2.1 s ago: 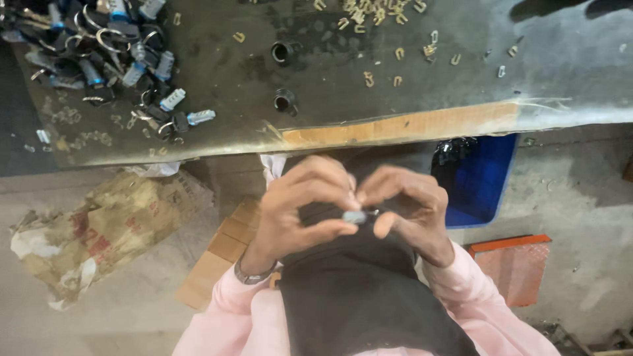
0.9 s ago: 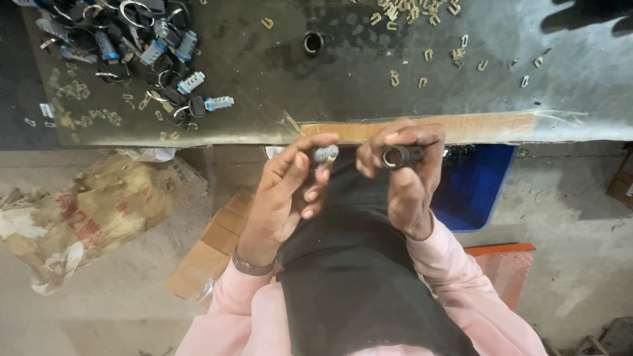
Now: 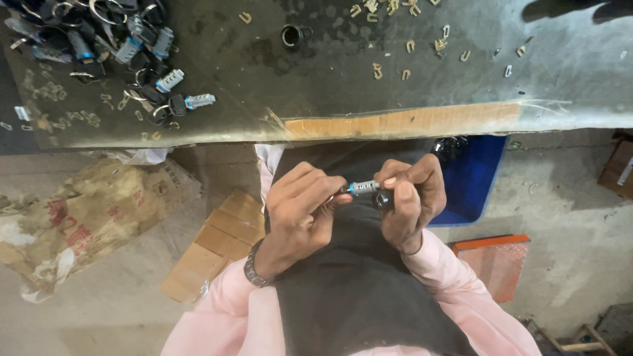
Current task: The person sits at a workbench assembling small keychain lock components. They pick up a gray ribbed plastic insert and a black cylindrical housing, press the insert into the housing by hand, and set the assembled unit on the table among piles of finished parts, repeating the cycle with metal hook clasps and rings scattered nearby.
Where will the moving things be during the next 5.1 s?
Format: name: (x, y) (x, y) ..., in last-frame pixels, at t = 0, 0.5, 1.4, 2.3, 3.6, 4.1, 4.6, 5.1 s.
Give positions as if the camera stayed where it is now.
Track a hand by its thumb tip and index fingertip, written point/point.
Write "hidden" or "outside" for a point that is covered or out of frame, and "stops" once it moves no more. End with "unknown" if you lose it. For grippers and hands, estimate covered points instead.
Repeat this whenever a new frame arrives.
gray lock cylinder with key: (360, 188) (369, 188) (388, 193) hidden hidden hidden hidden hidden
gray lock cylinder with key: (195, 102) (195, 102) (195, 102) (195, 102) (389, 175) (373, 175) (370, 188) (272, 163)
left hand: (349, 191)/(340, 183) (356, 191)/(360, 201) (373, 198)/(380, 195) (236, 97)/(201, 59) (369, 169)/(372, 157) (365, 172)/(367, 165) (366, 193)/(365, 162) (265, 171)/(272, 155)
right hand: (404, 183)/(400, 181) (411, 184)/(404, 182) (398, 170)/(400, 187) (375, 182)/(380, 166) (385, 188)/(391, 170) (376, 193)/(378, 177) (364, 211)/(374, 187) (284, 66)/(303, 11)

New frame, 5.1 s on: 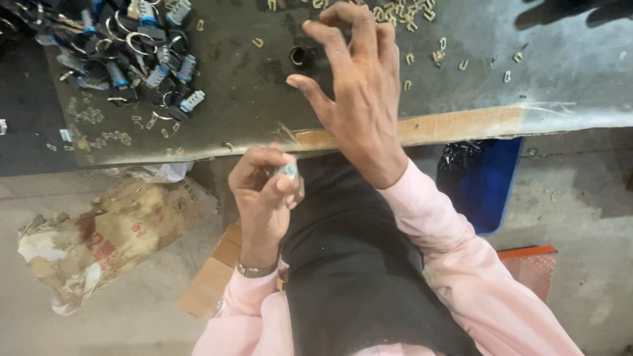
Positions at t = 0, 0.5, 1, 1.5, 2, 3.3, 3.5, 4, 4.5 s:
gray lock cylinder with key: (287, 172) (316, 164) (364, 172) (377, 188) (426, 190) hidden hidden hidden hidden
black cylindrical housing: (300, 56) (384, 150) (385, 172) (386, 183) (449, 193) hidden hidden hidden hidden
gray lock cylinder with key: hidden hidden hidden hidden hidden (365, 102) (433, 158) (448, 168) (407, 164)
left hand: (282, 176)/(287, 162) (305, 169)/(319, 161) (347, 178)/(346, 169) (371, 197)/(375, 195) (345, 165)/(336, 130) (333, 115)/(328, 103) (394, 118)/(391, 76) (361, 162)/(367, 151) (379, 153)/(384, 145)
right hand: (297, 80)/(313, 30) (397, 153)/(388, 135) (393, 153)/(393, 165) (388, 166)/(396, 181) (461, 169)/(456, 184) (395, 173)/(364, 146) (436, 158)/(409, 160) (455, 165)/(431, 168) (406, 174)/(408, 157)

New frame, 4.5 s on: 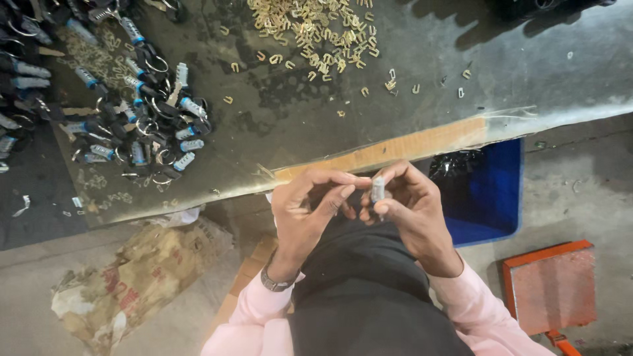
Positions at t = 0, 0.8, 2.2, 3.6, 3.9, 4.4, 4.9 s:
gray lock cylinder with key: (378, 191) (383, 205) (429, 212) (247, 153) (285, 159) hidden hidden
black cylindrical housing: hidden hidden hidden (294, 143) (324, 160) (383, 203) hidden
left hand: (346, 186)/(348, 178) (365, 213)/(364, 204) (443, 223)/(428, 197) (235, 157)/(249, 158) (277, 165)/(278, 158) (358, 220)/(370, 209) (386, 221)/(383, 200)
right hand: (377, 201)/(379, 183) (394, 214)/(376, 199) (589, 52)/outside (314, 121)/(310, 128) (341, 135)/(335, 147) (385, 179)/(387, 195) (448, 181)/(450, 194)

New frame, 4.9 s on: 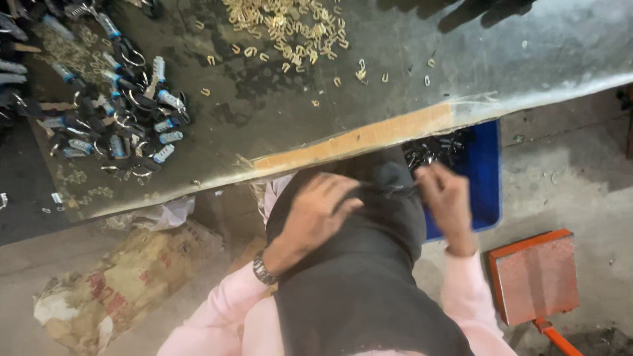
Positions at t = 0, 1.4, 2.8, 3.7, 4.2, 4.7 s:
left hand: (358, 202)/(354, 182) (325, 103)/(302, 74) outside (217, 196)/(223, 182) (180, 73)/(171, 62) (115, 75)/(111, 80)
right hand: (417, 164)/(421, 177) (370, 71)/(363, 73) (444, 10)/(424, 12) (378, 179)/(365, 154) (324, 161)/(320, 146) (303, 165)/(287, 149)

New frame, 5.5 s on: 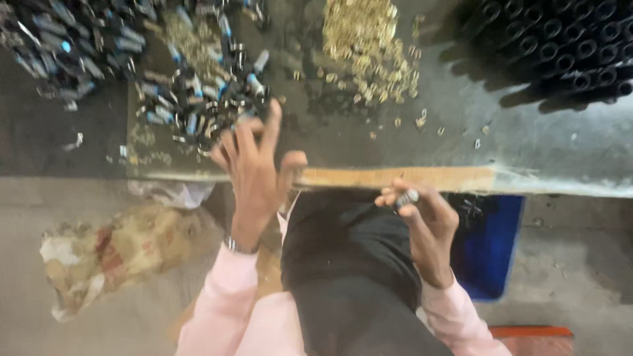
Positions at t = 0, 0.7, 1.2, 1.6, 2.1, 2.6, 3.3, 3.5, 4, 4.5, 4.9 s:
gray lock cylinder with key: (405, 199) (384, 196) (379, 206) (377, 205) (367, 219) (364, 230) (382, 231) (386, 222) (395, 245) hidden hidden
black cylindrical housing: hidden hidden hidden hidden hidden hidden (453, 228) (425, 228) (402, 246) hidden hidden
gray lock cylinder with key: (243, 125) (243, 125) (243, 125) (243, 125) (243, 125) (243, 125) (243, 125) (243, 125) (243, 125) (272, 118) (296, 112)
left hand: (313, 161)/(279, 110) (335, 198)/(330, 167) (363, 202)/(365, 194) (366, 206)/(367, 197) (360, 216)/(359, 204) (369, 234)/(373, 227) (372, 223)/(375, 229) (377, 218)/(379, 218) (385, 247)/(390, 244) (276, 139)/(273, 134) (298, 132)/(287, 134)
right hand: (398, 207)/(397, 186) (385, 201)/(387, 193) (377, 215)/(380, 203) (378, 214)/(381, 206) (368, 230)/(376, 224) (591, 121)/outside (477, 236)/(462, 215) (439, 227)/(438, 219) (403, 226)/(405, 236) (483, 229)/(494, 226) (379, 220)/(366, 203)

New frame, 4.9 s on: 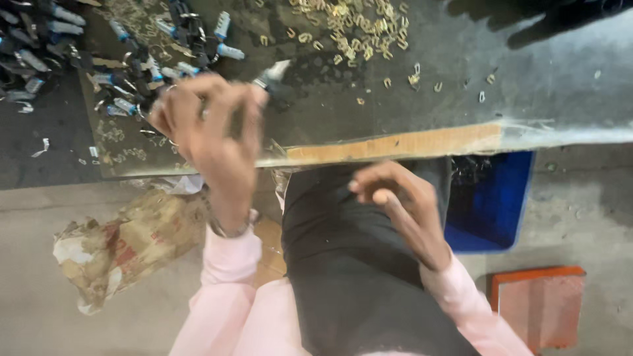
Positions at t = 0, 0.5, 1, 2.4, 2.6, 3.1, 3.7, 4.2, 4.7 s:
gray lock cylinder with key: (269, 77) (417, 201) (401, 188) (393, 189) (398, 185) (361, 191) (342, 144) (331, 165) (369, 183)
black cylindrical housing: hidden hidden hidden hidden hidden hidden (516, 161) (388, 172) (415, 184)
left hand: (274, 100)/(262, 104) (396, 158)/(383, 91) (346, 177)/(342, 170) (388, 186)/(390, 180) (390, 186)/(391, 173) (365, 200)/(366, 185) (335, 161)/(351, 137) (326, 169)/(334, 169) (366, 183)/(368, 181)
right hand: (377, 190)/(362, 172) (404, 194)/(407, 181) (391, 196)/(402, 175) (402, 198)/(398, 191) (397, 196)/(402, 190) (563, 70)/(617, 46) (527, 173)/(538, 146) (393, 178)/(393, 167) (436, 177)/(433, 180)

